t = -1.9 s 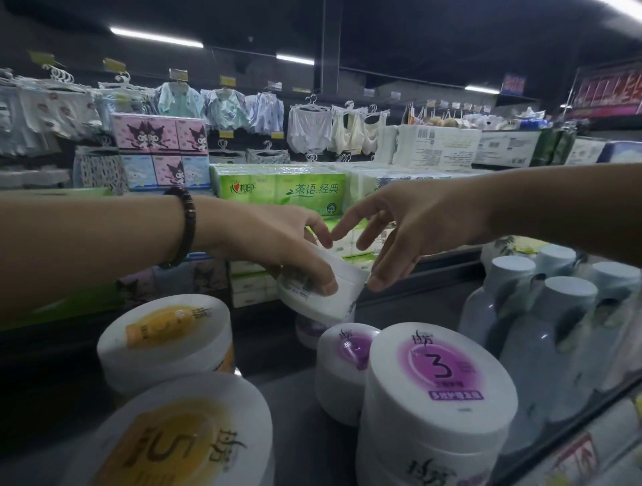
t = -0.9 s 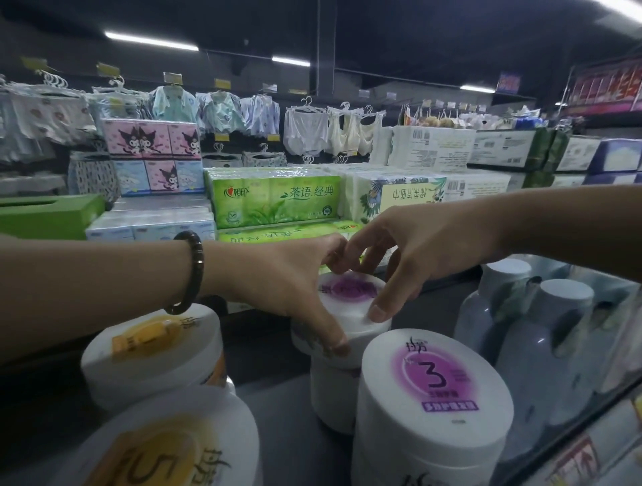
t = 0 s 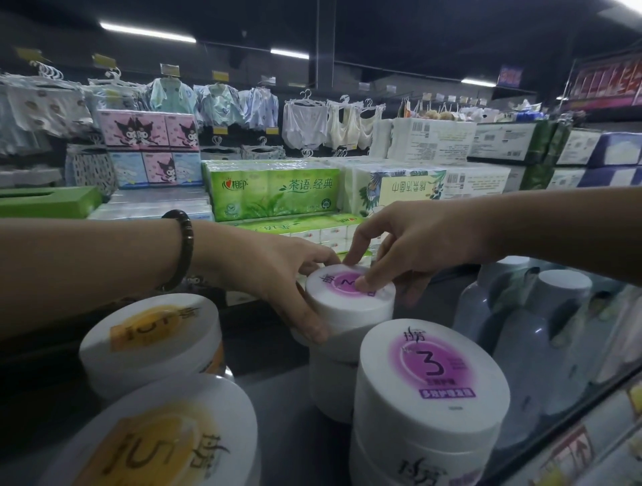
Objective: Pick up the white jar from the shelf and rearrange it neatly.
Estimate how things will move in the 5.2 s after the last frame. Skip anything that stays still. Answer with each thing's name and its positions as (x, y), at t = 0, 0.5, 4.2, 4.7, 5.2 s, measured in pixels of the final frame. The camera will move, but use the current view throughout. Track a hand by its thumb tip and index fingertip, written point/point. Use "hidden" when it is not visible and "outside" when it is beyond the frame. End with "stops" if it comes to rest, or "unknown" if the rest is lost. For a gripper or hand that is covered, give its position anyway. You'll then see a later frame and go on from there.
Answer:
left hand: (322, 339)/(346, 286) (328, 326)/(344, 291) unknown
right hand: (359, 290)/(353, 268) (359, 294)/(370, 274) (347, 290)/(367, 322) (359, 287)/(363, 320) (355, 262)/(368, 299)

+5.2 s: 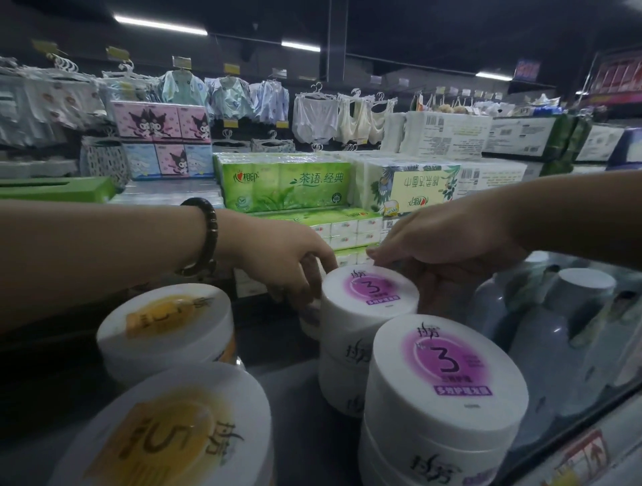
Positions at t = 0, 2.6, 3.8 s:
white jar with purple 3 label: (311, 321) (316, 273) (320, 264)
left hand: (304, 300)/(333, 285) (292, 320)/(285, 291) (321, 293)/(312, 246)
right hand: (367, 256)/(379, 294) (307, 271)/(320, 269) (334, 270)/(332, 270)

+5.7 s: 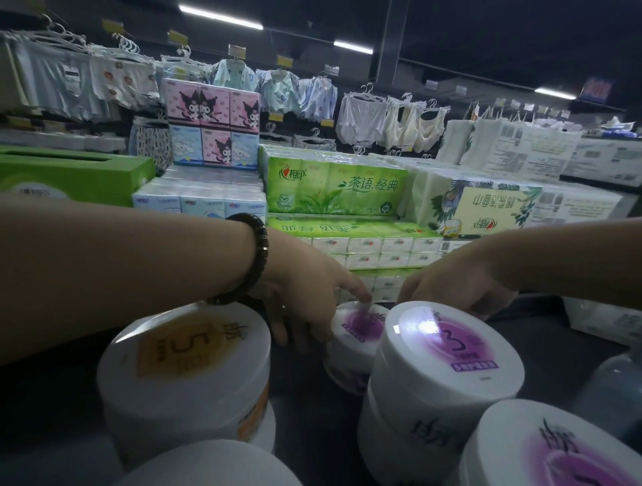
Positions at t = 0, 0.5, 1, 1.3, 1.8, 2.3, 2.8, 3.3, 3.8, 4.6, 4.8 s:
white jar with purple 3 label: (357, 344) (357, 344) (357, 343) (357, 345) (357, 345) (356, 345) (357, 345) (349, 354) stops

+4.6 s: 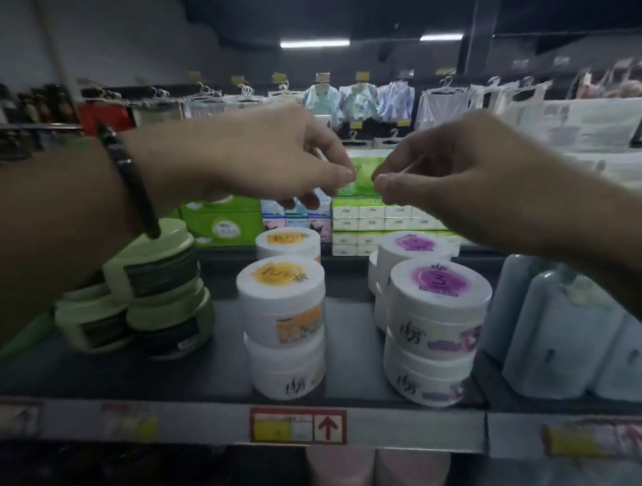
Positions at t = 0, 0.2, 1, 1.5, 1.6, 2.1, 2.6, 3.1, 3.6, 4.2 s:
white jar with yellow 5 label: (282, 298) (282, 298) (282, 298) (295, 299) (293, 299) (289, 301) (286, 302) (273, 303) (271, 302) (262, 303)
white jar with yellow 5 label: (287, 363) (287, 363) (287, 363) (279, 368) (277, 368) (275, 370) (273, 371) (262, 371) stops
left hand: (356, 173)/(358, 180) (322, 189)/(328, 186) (260, 458)/(236, 331) (275, 484)/(247, 333) (275, 484)/(245, 324) (241, 446)/(234, 322) (226, 424)/(247, 317) (227, 408)/(236, 300) (242, 382)/(247, 284) (230, 330)/(249, 282)
right hand: (371, 174)/(375, 191) (363, 186)/(361, 195) (344, 399)/(329, 324) (334, 392)/(295, 319) (339, 394)/(294, 322) (353, 423)/(306, 337) (341, 438)/(307, 358) (317, 421)/(312, 342) (293, 420)/(282, 310) (305, 412)/(290, 312)

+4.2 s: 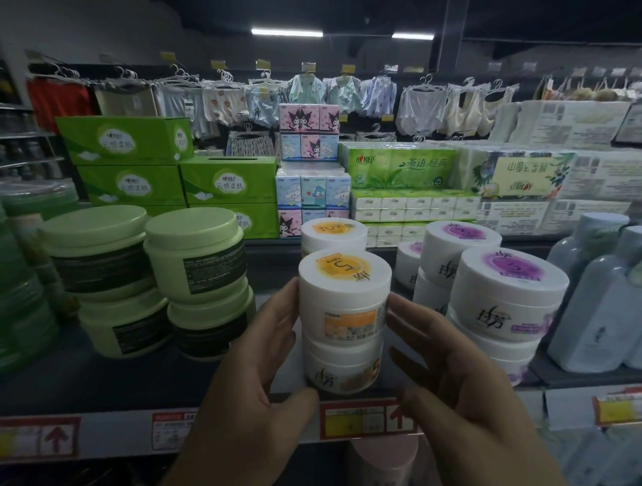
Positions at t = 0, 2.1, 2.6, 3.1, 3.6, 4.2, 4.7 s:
left hand: (327, 323)/(346, 271) (281, 374)/(307, 274) (281, 382)/(303, 299) (284, 373)/(297, 276) (291, 383)/(301, 291) (318, 392)/(311, 305) (321, 401)/(310, 303)
right hand: (409, 401)/(380, 302) (391, 410)/(366, 299) (390, 372)/(377, 287) (402, 387)/(405, 299) (400, 395)/(383, 299) (392, 375)/(380, 293) (394, 379)/(384, 294)

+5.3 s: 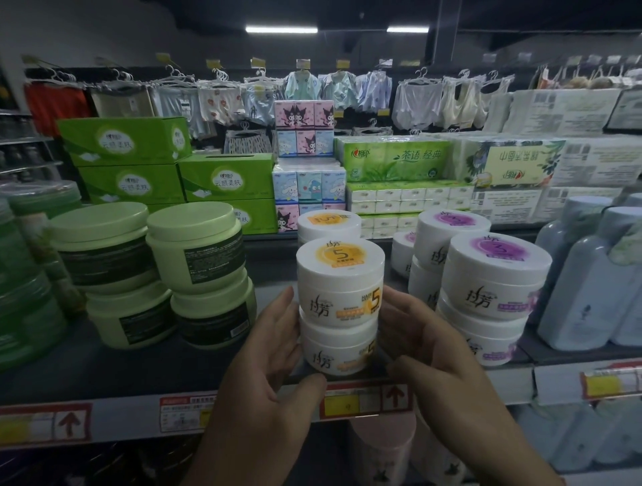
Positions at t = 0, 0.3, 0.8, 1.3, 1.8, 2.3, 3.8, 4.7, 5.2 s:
left hand: (321, 388)/(301, 288) (322, 390)/(311, 291) (319, 376)/(312, 289) (272, 296)/(289, 230) (249, 126)/(285, 162) (257, 165)/(289, 195) (280, 203)/(319, 215) (287, 210)/(325, 222) (285, 207)/(321, 222)
right hand: (396, 375)/(369, 293) (393, 384)/(370, 298) (391, 381)/(378, 292) (406, 282)/(401, 218) (368, 181)/(359, 182) (344, 199)/(359, 204) (332, 180)/(347, 231) (337, 177)/(349, 225) (333, 169)/(348, 219)

